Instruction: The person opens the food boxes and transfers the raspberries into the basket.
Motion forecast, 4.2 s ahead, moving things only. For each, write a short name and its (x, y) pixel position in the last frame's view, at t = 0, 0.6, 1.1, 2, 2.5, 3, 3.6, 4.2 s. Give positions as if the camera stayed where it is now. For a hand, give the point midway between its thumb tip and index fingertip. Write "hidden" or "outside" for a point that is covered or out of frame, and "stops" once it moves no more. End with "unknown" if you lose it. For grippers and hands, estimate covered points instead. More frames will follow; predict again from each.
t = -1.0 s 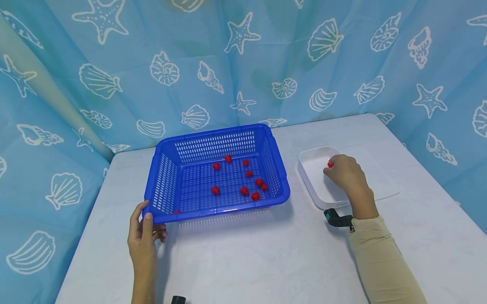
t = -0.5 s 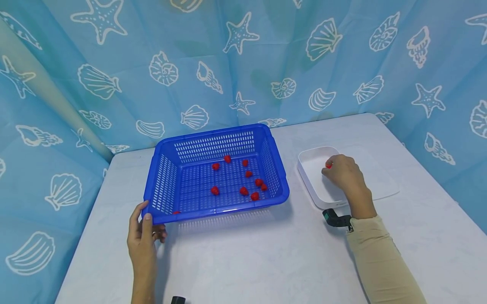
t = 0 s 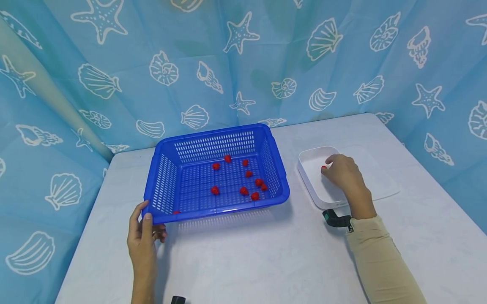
red raspberry: (324, 168) (325, 168) (324, 168) (315, 160) (310, 158) (302, 158) (293, 162) hidden
right hand: (326, 167) (327, 169) (325, 170) (318, 162) (312, 160) (306, 160) (296, 164) unknown

